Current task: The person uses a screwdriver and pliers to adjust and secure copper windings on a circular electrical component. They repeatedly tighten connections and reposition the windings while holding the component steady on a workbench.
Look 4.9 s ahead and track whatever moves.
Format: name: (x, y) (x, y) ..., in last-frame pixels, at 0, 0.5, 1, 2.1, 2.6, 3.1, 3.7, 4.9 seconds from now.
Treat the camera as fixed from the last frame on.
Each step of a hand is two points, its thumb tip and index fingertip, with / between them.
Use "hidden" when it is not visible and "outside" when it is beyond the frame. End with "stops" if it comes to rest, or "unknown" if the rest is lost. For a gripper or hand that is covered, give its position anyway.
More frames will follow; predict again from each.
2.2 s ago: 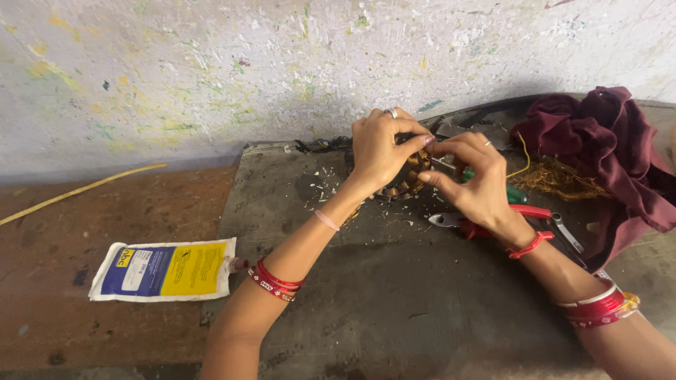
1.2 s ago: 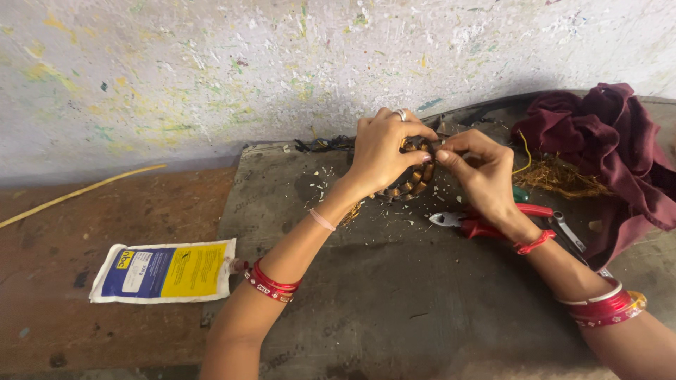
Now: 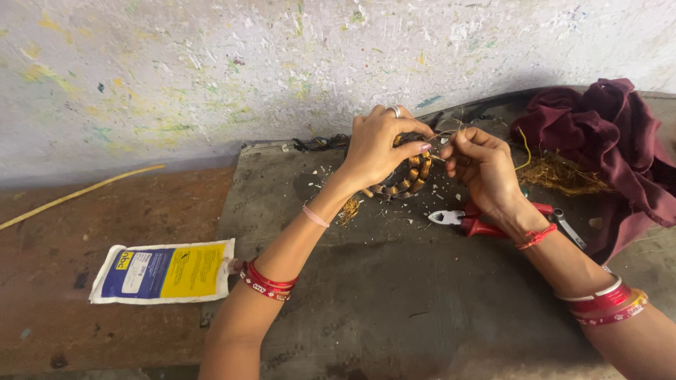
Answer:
left hand: (427, 151)/(428, 137) (421, 148)/(423, 137) (424, 130)/(422, 128) (430, 162)/(430, 132) (431, 164)/(433, 134) (442, 166)/(436, 139) (434, 162)/(433, 123) (420, 133)/(420, 131)
right hand: (461, 133)/(456, 145) (467, 141)/(458, 145) (442, 157)/(449, 122) (445, 132)/(449, 135) (442, 137)/(446, 142) (459, 113)/(464, 119) (467, 114)/(467, 125) (440, 163)/(435, 143)

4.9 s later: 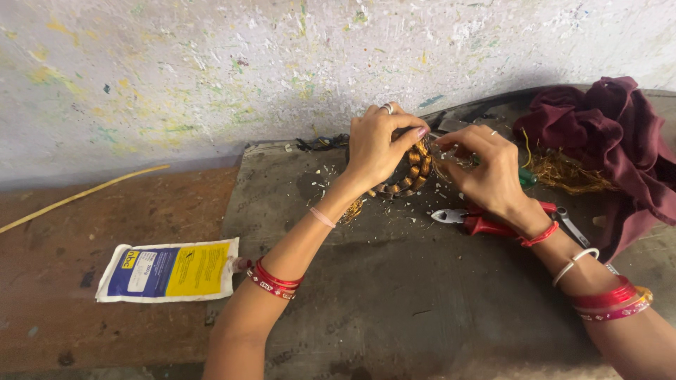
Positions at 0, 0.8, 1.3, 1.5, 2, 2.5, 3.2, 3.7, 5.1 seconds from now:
left hand: (425, 132)/(424, 130) (423, 130)/(423, 125) (432, 172)/(429, 141) (426, 162)/(423, 134) (419, 163)/(423, 132) (420, 174)/(429, 149) (419, 182)/(427, 151) (424, 184)/(417, 138) (423, 183)/(418, 151)
right hand: (444, 161)/(439, 142) (436, 166)/(431, 157) (457, 137)/(447, 138) (434, 161)/(438, 148) (447, 145)/(456, 142) (472, 130)/(465, 121) (434, 175)/(439, 173) (430, 162)/(440, 146) (500, 123)/(511, 106)

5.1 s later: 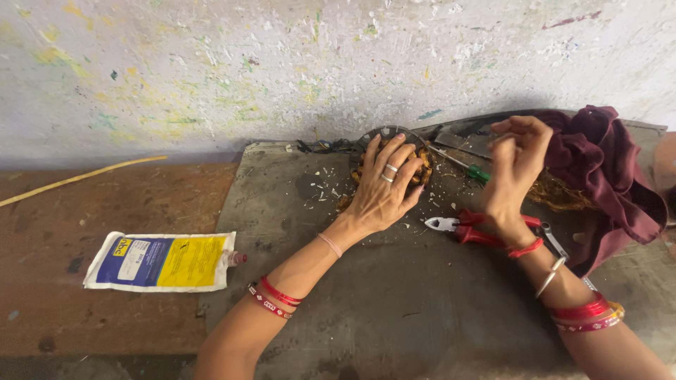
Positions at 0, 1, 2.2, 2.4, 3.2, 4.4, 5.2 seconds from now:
left hand: (423, 189)/(421, 158) (426, 188)/(434, 164) (415, 170)/(384, 122) (415, 169)/(384, 121) (416, 169)/(387, 122) (426, 189)/(426, 154) (426, 188)/(425, 161)
right hand: (501, 137)/(511, 122) (458, 150)/(459, 142) (444, 163)/(441, 150) (444, 164)/(440, 151) (445, 178)/(434, 153) (449, 156)/(449, 149) (452, 151)/(454, 133)

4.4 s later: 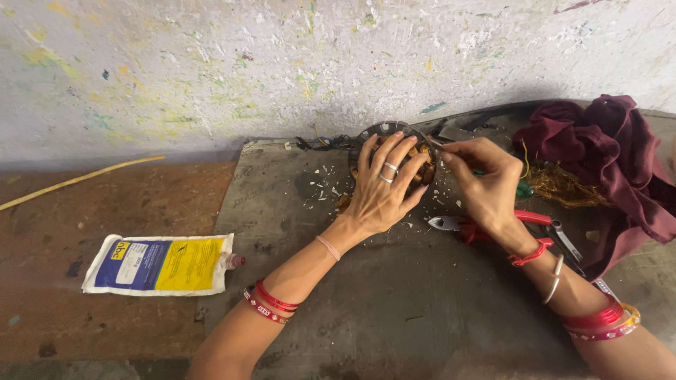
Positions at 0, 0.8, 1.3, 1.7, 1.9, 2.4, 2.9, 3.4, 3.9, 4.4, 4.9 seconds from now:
right hand: (449, 155)/(448, 147) (451, 149)/(453, 130) (443, 156)/(448, 150) (440, 165)/(445, 161) (465, 148)/(469, 150) (475, 139)/(469, 129) (430, 172)/(440, 150) (461, 147)/(452, 148) (497, 127)/(488, 134) (492, 133)/(499, 113) (434, 172)/(444, 152)

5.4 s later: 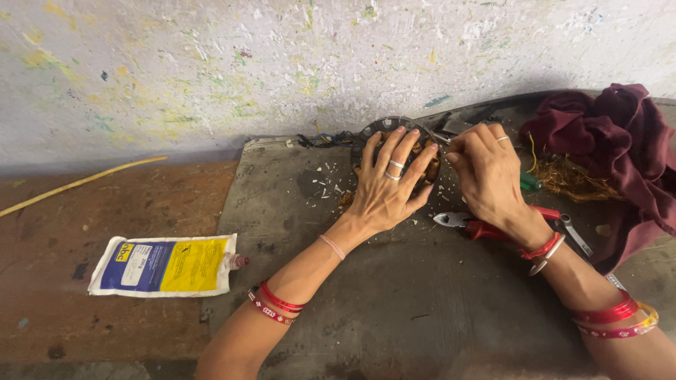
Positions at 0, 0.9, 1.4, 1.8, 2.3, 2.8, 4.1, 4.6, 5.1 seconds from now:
right hand: (453, 154)/(457, 149) (456, 148)/(462, 146) (460, 144)/(451, 154) (494, 125)/(489, 129) (489, 140)/(486, 131) (440, 174)/(449, 155) (458, 156)/(460, 150) (443, 165)/(451, 155) (445, 163)/(446, 155)

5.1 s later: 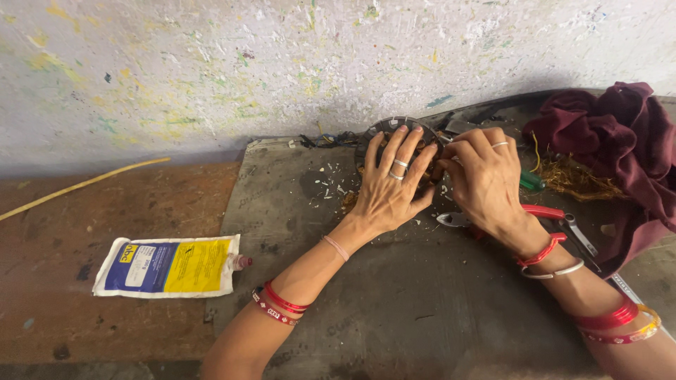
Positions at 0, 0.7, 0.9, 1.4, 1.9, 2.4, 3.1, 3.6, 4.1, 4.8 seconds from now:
left hand: (435, 189)/(433, 145) (434, 190)/(428, 149) (433, 190)/(427, 145) (436, 189)/(441, 153) (437, 188)/(437, 153) (435, 188)/(440, 157) (436, 187)/(436, 153) (434, 188)/(429, 157) (436, 188)/(434, 157) (436, 188)/(439, 155)
right hand: (447, 162)/(448, 154) (454, 156)/(456, 151) (439, 163)/(452, 150) (453, 151)/(457, 152) (489, 130)/(480, 139) (492, 126)/(481, 135) (514, 116)/(521, 125) (446, 163)/(458, 149) (465, 147)/(470, 144) (501, 127)/(508, 124)

